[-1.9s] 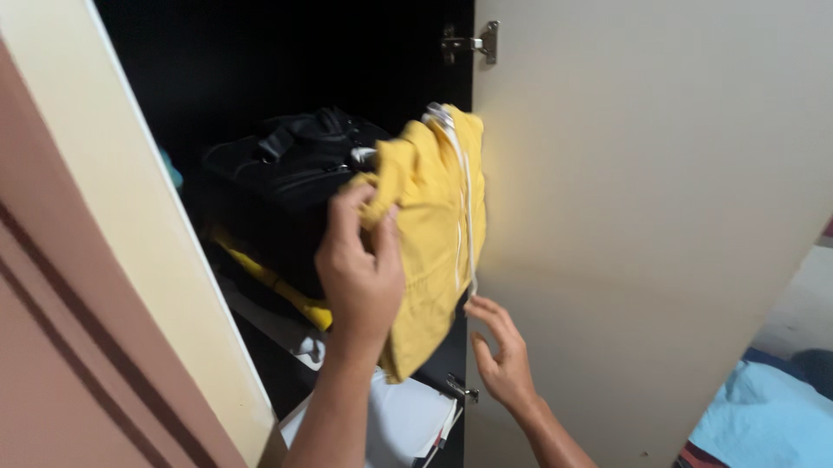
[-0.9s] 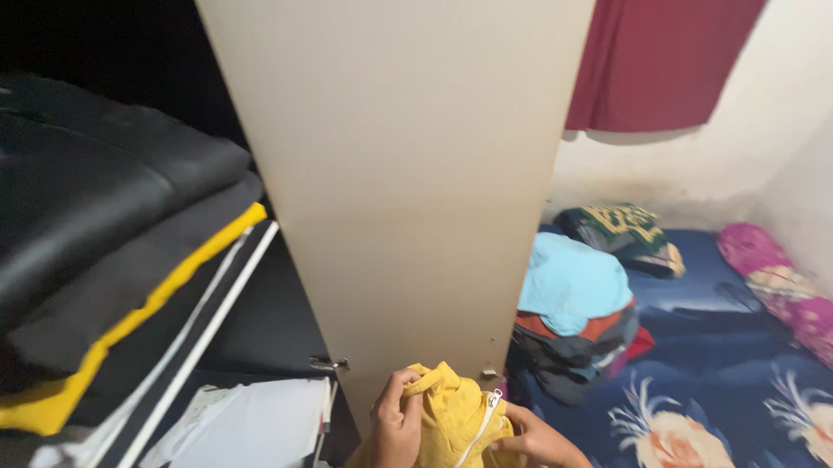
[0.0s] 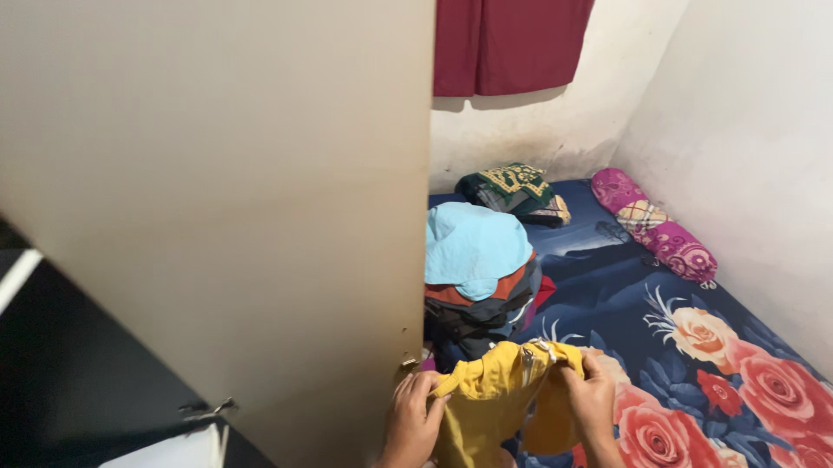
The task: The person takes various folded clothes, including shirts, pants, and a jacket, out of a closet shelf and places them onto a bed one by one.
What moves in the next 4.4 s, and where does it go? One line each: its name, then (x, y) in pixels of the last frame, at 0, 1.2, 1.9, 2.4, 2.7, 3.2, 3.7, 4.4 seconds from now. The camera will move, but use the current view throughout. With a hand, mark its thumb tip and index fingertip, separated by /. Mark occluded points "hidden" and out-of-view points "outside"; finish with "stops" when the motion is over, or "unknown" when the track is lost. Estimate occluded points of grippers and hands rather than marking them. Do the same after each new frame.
pale yellow jacket with white zipper: (501, 396) (546, 307) (499, 156) (487, 239) stops
left hand: (444, 395)/(437, 386) (501, 285)/(495, 282) (459, 146)/(456, 146) (455, 271)/(446, 263) (457, 260)/(449, 252) (469, 258)/(463, 249) (477, 273)/(471, 263) (424, 312)/(417, 299)
right hand: (563, 367)/(561, 355) (592, 298)/(596, 290) (545, 154)/(546, 145) (487, 259)/(490, 250) (489, 252)/(491, 245) (496, 257)/(493, 250) (498, 254)/(490, 245) (449, 260)/(440, 250)

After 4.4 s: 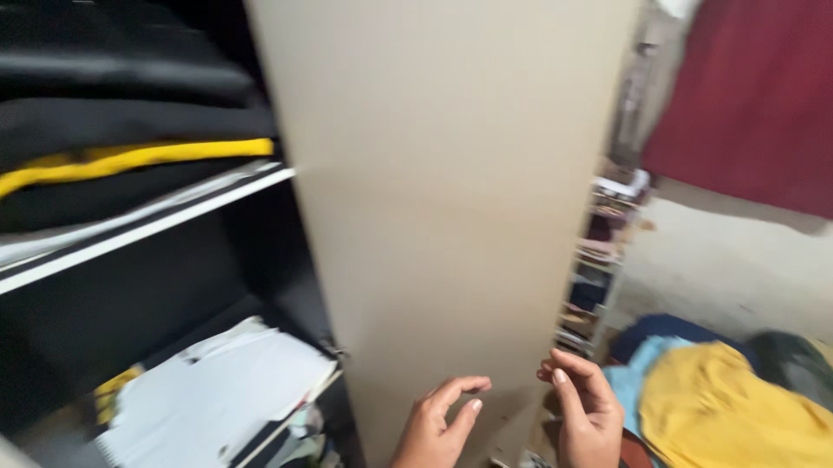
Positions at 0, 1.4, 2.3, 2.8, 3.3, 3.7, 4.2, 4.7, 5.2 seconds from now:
black leather jacket: (117, 52) (69, 111) (224, 191) (192, 232) (240, 282) (384, 424) outside outside outside
left hand: (476, 402)/(481, 382) (54, 224)/outside (49, 227)/(8, 173) (87, 172)/(6, 112) (220, 289)/(206, 254) (343, 418)/(347, 381) outside/(435, 456) outside outside
right hand: (558, 374)/(556, 355) (116, 176)/(99, 105) (275, 241)/(303, 212) (283, 333)/(270, 299) (385, 344)/(395, 303) (440, 421)/(447, 377) outside outside outside

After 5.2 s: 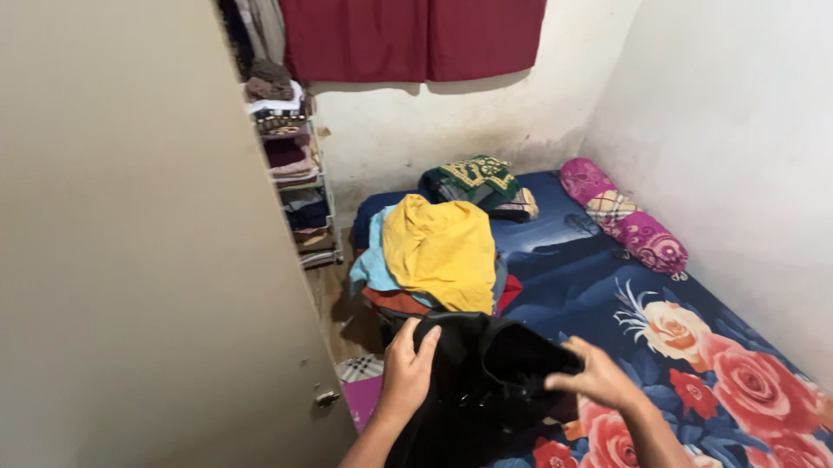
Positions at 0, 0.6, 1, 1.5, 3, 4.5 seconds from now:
black leather jacket: (484, 390) (499, 321) (514, 298) (499, 309) (461, 233) (461, 233)
left hand: (436, 327)/(429, 326) (431, 233)/(409, 227) (447, 225)/(440, 221) (457, 268)/(460, 273) (427, 243)/(422, 235) unknown
right hand: (548, 380)/(551, 353) (577, 260)/(601, 253) (589, 251)/(615, 250) (540, 269)/(554, 274) (440, 249)/(440, 239) unknown

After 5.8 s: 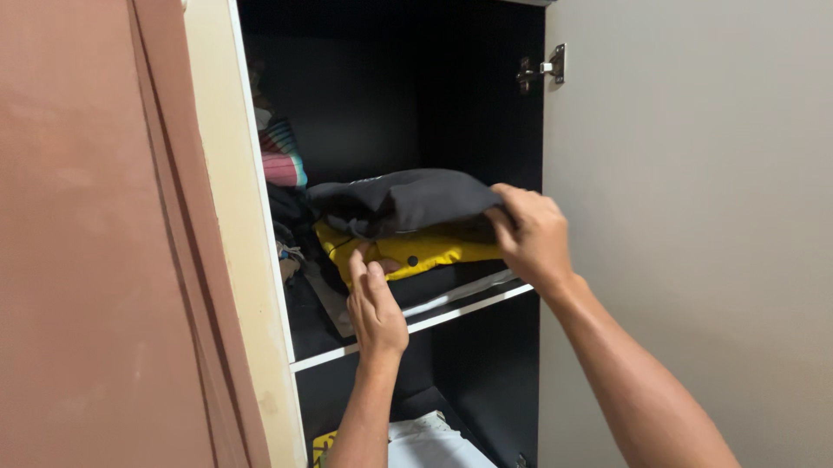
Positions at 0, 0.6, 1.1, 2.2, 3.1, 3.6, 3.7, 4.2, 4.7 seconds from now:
dark gray hoodie with graphic print: (410, 202) (451, 285) (485, 385) outside outside outside outside outside outside
left hand: (372, 265)/(373, 246) (403, 258)/(346, 240) (433, 384)/(401, 334) outside outside outside outside outside outside
right hand: (492, 208)/(492, 189) (520, 401)/(509, 375) (564, 374)/(582, 332) outside unknown

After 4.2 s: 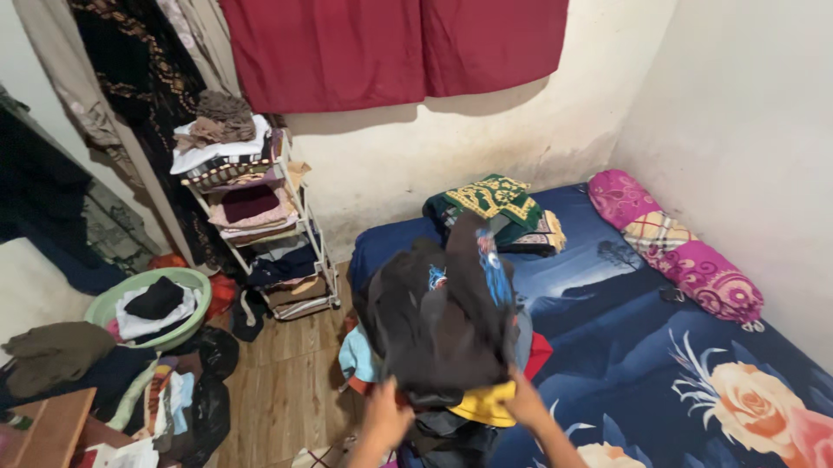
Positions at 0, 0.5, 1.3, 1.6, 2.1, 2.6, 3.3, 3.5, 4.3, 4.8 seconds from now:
dark gray hoodie with graphic print: (440, 319) (451, 351) stops
left hand: (416, 406)/(393, 366) (416, 408)/(398, 376) outside unknown
right hand: (489, 393)/(502, 347) (460, 390)/(460, 366) outside unknown

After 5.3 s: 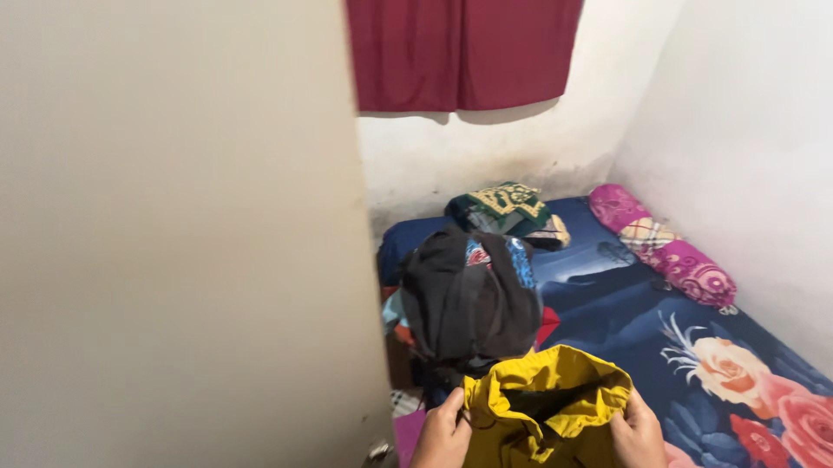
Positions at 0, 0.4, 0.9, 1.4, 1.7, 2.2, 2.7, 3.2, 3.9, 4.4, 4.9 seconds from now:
bright yellow jacket with black buttons: (547, 416) (520, 289) (474, 243) (474, 263) (474, 263) (474, 263) (474, 263) hidden hidden hidden hidden
left hand: (469, 407)/(475, 390) (472, 238)/(471, 228) (438, 262)/(433, 244) (447, 295)/(435, 283) (468, 283)/(457, 267) (495, 359)/(491, 329) outside unknown
right hand: (609, 402)/(605, 375) (571, 236)/(568, 230) (509, 238)/(507, 227) (480, 287)/(481, 275) (489, 291)/(484, 282) (500, 306)/(493, 290) (343, 437)/(325, 419) unknown

